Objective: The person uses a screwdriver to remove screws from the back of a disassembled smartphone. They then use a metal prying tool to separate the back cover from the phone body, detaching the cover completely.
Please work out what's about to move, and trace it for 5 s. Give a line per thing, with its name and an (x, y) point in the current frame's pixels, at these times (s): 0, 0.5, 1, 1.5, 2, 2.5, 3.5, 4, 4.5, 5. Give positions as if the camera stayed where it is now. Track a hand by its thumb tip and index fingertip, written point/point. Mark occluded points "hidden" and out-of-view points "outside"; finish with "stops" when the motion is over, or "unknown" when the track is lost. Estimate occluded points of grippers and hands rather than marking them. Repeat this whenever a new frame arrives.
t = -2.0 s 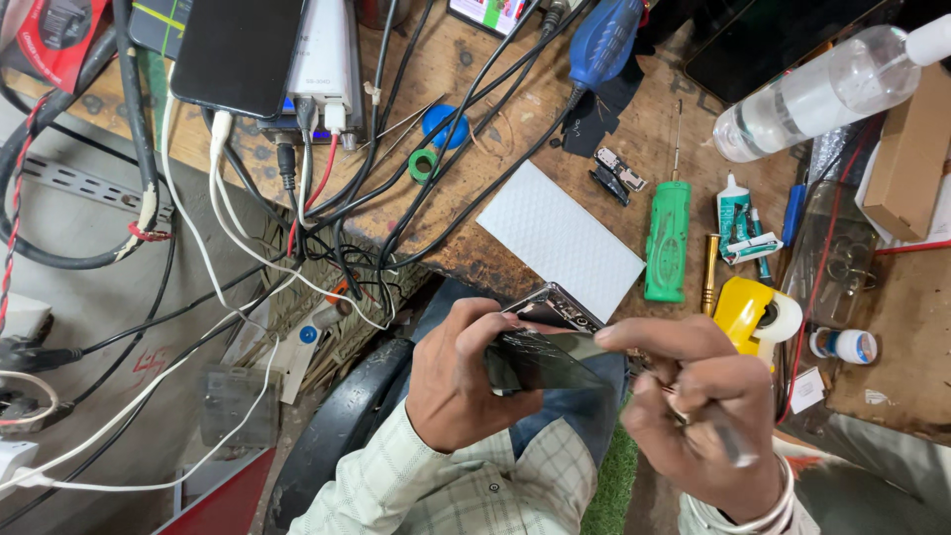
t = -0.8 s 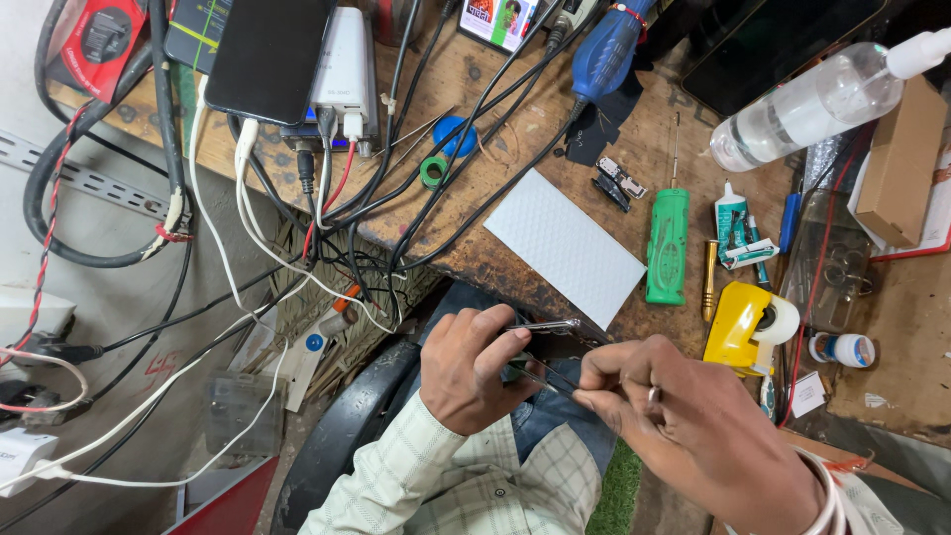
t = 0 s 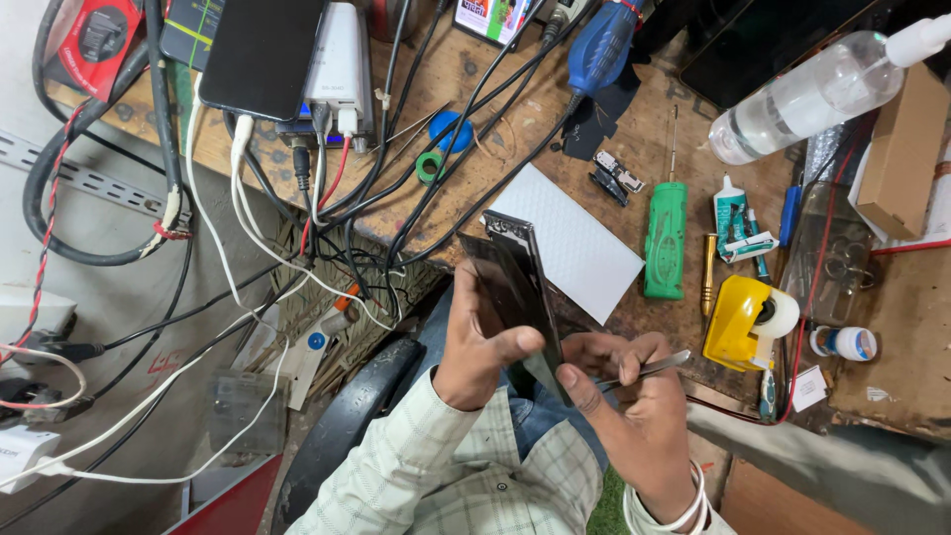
smartphone body: (528, 282) (553, 289) (529, 294) (528, 288) (527, 306) (492, 298) (522, 278) (533, 276) (547, 278) (568, 282)
copper-backed phone panel: (508, 305) (529, 329) (520, 352) (507, 338) (513, 349) (425, 315) (461, 263) (470, 266) (489, 291) (521, 292)
thin metal prying tool: (651, 369) (669, 373) (670, 354) (633, 417) (604, 397) (548, 509) (654, 352) (664, 366) (649, 391) (612, 372)
left hand: (531, 331)/(503, 265) (517, 327)/(532, 291) (491, 333)/(504, 327) (488, 347)/(504, 337) (526, 365)/(515, 346) (473, 335)/(521, 259) (481, 306)/(514, 259) (539, 350)/(536, 277) (546, 352)/(554, 304) (551, 353)/(554, 300)
right hand: (572, 373)/(627, 372) (590, 370)/(644, 369) (593, 356)/(643, 357) (579, 362)/(625, 379) (565, 378)/(590, 355) (507, 420)/(555, 460) (546, 377)/(623, 347) (555, 371)/(637, 352) (552, 379)/(637, 365) (550, 369)/(612, 356)

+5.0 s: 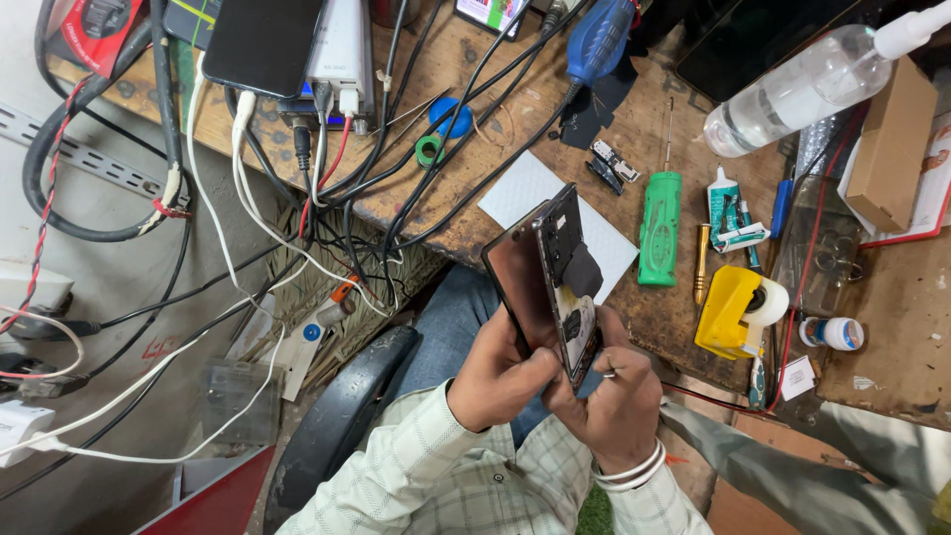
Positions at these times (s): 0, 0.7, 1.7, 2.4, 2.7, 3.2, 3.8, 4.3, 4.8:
smartphone body: (571, 282) (585, 282) (603, 274) (587, 263) (571, 276) (525, 429) (489, 406) (494, 423) (502, 435)
copper-backed phone panel: (523, 290) (538, 286) (548, 288) (556, 306) (550, 355) (532, 479) (530, 432) (532, 436) (527, 476)
thin metal prying tool: (609, 374) (606, 356) (626, 346) (664, 307) (655, 288) (567, 354) (622, 270) (664, 207) (664, 207)
left hand: (549, 352)/(555, 299) (555, 352)/(561, 303) (557, 355)/(566, 308) (516, 337)/(535, 278) (477, 295)/(544, 293) (530, 435)/(578, 379) (521, 404)/(531, 332) (521, 444)/(495, 352) (513, 439)/(515, 354)
right hand: (547, 368)/(610, 359) (562, 361)/(606, 348) (579, 352)/(615, 333) (635, 341)/(595, 323) (650, 347)/(606, 310) (602, 436)/(587, 377) (688, 231)/(703, 229) (523, 415)/(533, 367) (522, 415)/(526, 383)

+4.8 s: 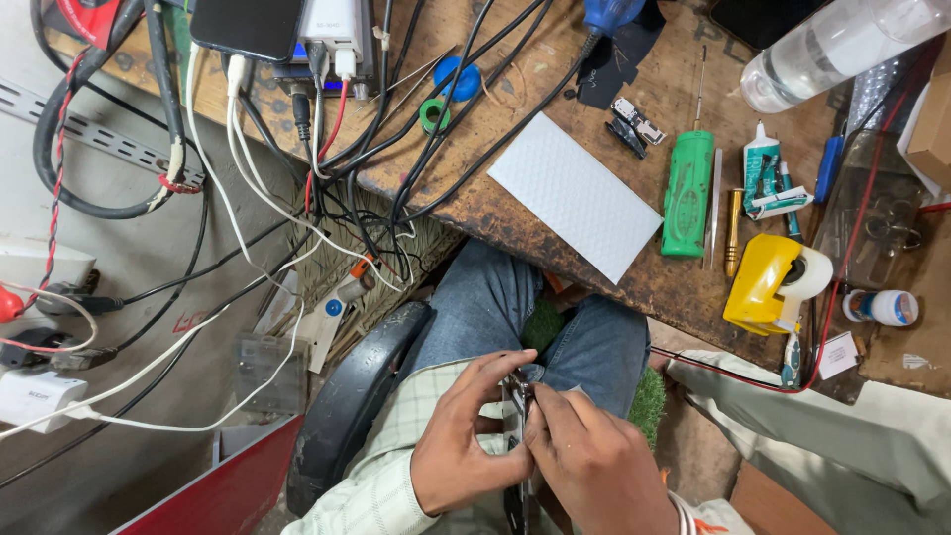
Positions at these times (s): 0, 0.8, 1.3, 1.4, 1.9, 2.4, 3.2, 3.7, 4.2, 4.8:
smartphone body: (514, 438) (502, 467) (497, 466) (497, 464) (499, 463) (499, 465) (531, 450) (542, 437) (547, 436) (539, 443)
copper-backed phone panel: (539, 483) (555, 499) (551, 498) (551, 496) (558, 496) (560, 497) (547, 442) hidden hidden hidden
left hand: (526, 443)/(531, 353) (499, 479)/(540, 400) (493, 477)/(533, 398) (493, 476)/(533, 397) (497, 478)/(537, 399) (495, 483)/(538, 405) (523, 507)/(547, 378) (536, 452)/(510, 320) (510, 403)/(505, 326) (483, 364)/(506, 331)
right hand: (536, 417)/(542, 385) (544, 448)/(541, 419) (541, 449)/(538, 417) (540, 449)/(538, 417) (548, 455)/(545, 419) (549, 460)/(547, 425) (547, 468)/(558, 438) (592, 384)/(593, 362) (601, 378)/(594, 356) (592, 382)/(589, 360)

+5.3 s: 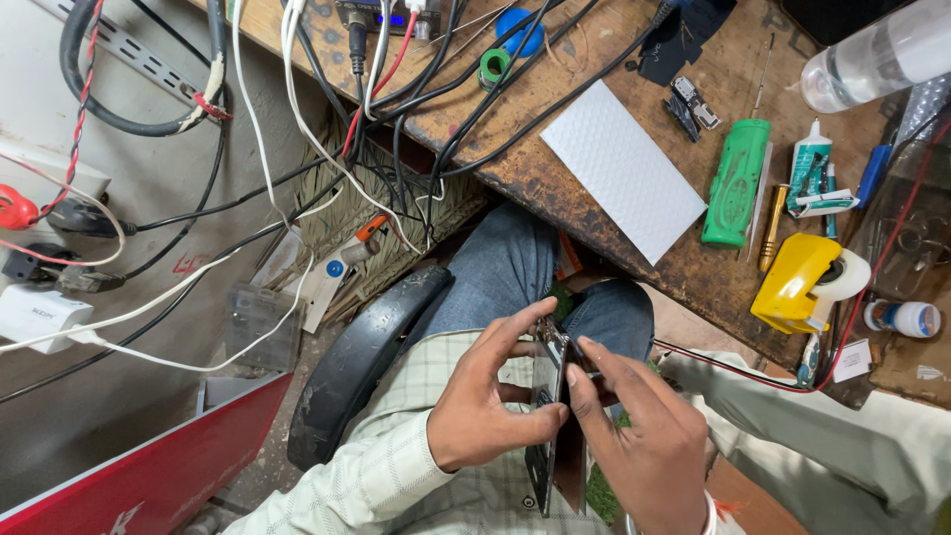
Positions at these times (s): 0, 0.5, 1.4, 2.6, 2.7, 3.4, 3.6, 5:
smartphone body: (547, 416) (507, 381) (543, 421) (512, 422) (513, 421) (510, 425) (510, 426) (488, 426)
copper-backed phone panel: (572, 446) (533, 373) (602, 400) (688, 309) (686, 304) (672, 291) (666, 285) (645, 272)
left hand: (556, 410)/(545, 298) (488, 330)/(513, 277) (517, 347)/(560, 324) (500, 353)/(577, 346) (493, 345)/(578, 347) (500, 364)/(577, 341) (501, 365)/(575, 340) (478, 365)/(575, 348)
right hand: (574, 379)/(589, 341) (536, 483)/(573, 400) (565, 367)/(632, 305) (611, 339)/(604, 327) (611, 340)/(606, 335) (612, 339)/(601, 330) (611, 336)/(600, 326) (612, 331)/(601, 328)

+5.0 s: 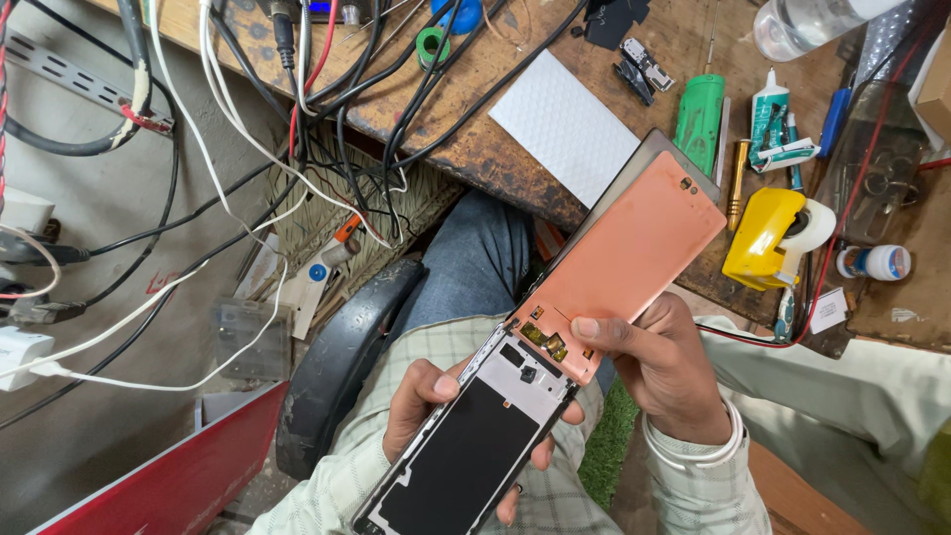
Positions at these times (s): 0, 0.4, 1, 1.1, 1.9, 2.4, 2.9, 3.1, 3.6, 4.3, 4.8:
smartphone body: (468, 443) (469, 444) (587, 431) (583, 433) (557, 458) (575, 460) (591, 455) (591, 457) (644, 461) (604, 439) (601, 431)
copper-backed phone panel: (624, 259) (621, 261) (721, 337) (726, 341) (762, 399) (753, 420) (756, 421) (757, 406) (807, 320) (852, 314) (850, 310)
left hand: (451, 381)/(554, 350) (452, 381)/(554, 345) (557, 404)/(551, 316) (543, 372)/(549, 329) (510, 361)/(515, 362) (617, 103)/(597, 104) (682, 20)/(652, 25) (678, 19)/(647, 27) (646, 46)/(627, 42) (632, 51)/(615, 54) (635, 51)/(618, 58)
right hand: (595, 324)/(584, 321) (595, 324)/(584, 317) (651, 344)/(637, 320) (648, 350)/(632, 329) (640, 399)/(624, 366) (650, 405)/(639, 386) (658, 407)/(653, 388) (655, 400)/(650, 378) (705, 377)/(695, 373) (728, 371)/(720, 369) (727, 368)/(723, 361)

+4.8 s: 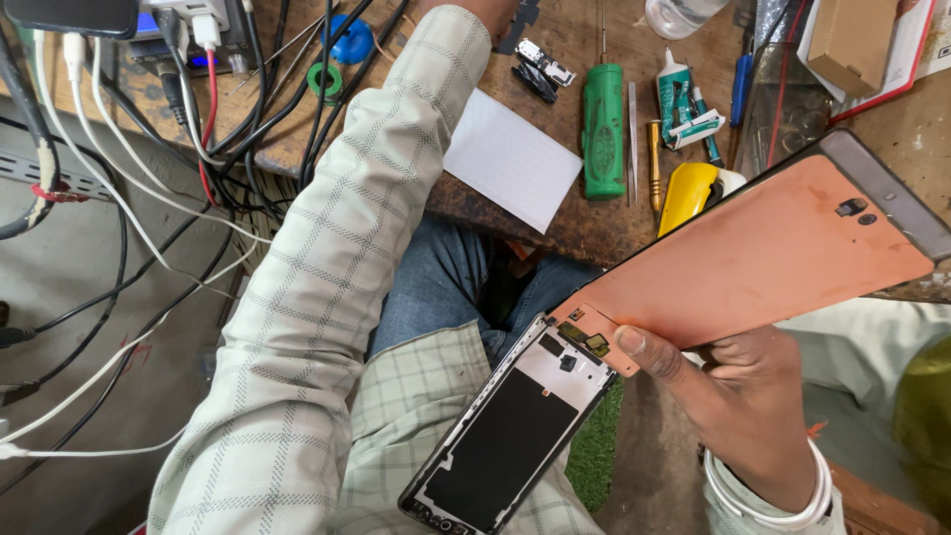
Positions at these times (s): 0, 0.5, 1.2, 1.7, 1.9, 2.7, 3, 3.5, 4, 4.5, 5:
smartphone body: (508, 431) (505, 415) (492, 404) (537, 383) (569, 364) (519, 329) (495, 338) (461, 352) (408, 420) (412, 455) (423, 472)
copper-backed phone panel: (747, 256) (750, 245) (709, 271) (767, 236) (779, 241) (778, 226) (742, 209) (671, 208) (553, 411) (477, 423) (479, 460)
left hand: (522, 7)/(509, 18) (506, 42)/(525, 37) (503, 355)/(495, 335) (443, 453)/(441, 436) (338, 517)/(342, 501) (265, 333)/(248, 307) (279, 320)/(278, 324) (313, 326)/(345, 331) (399, 359)/(468, 290) (433, 415)/(429, 333) (447, 478)/(443, 353)
right hand: (632, 340)/(629, 333) (634, 326)/(633, 312) (598, 329)/(599, 318) (657, 284)/(657, 283) (697, 271)/(700, 267) (661, 263)/(663, 264) (627, 272)/(626, 265) (575, 278)/(575, 278) (490, 368)/(482, 331) (473, 424)/(469, 360) (475, 416)/(480, 401)

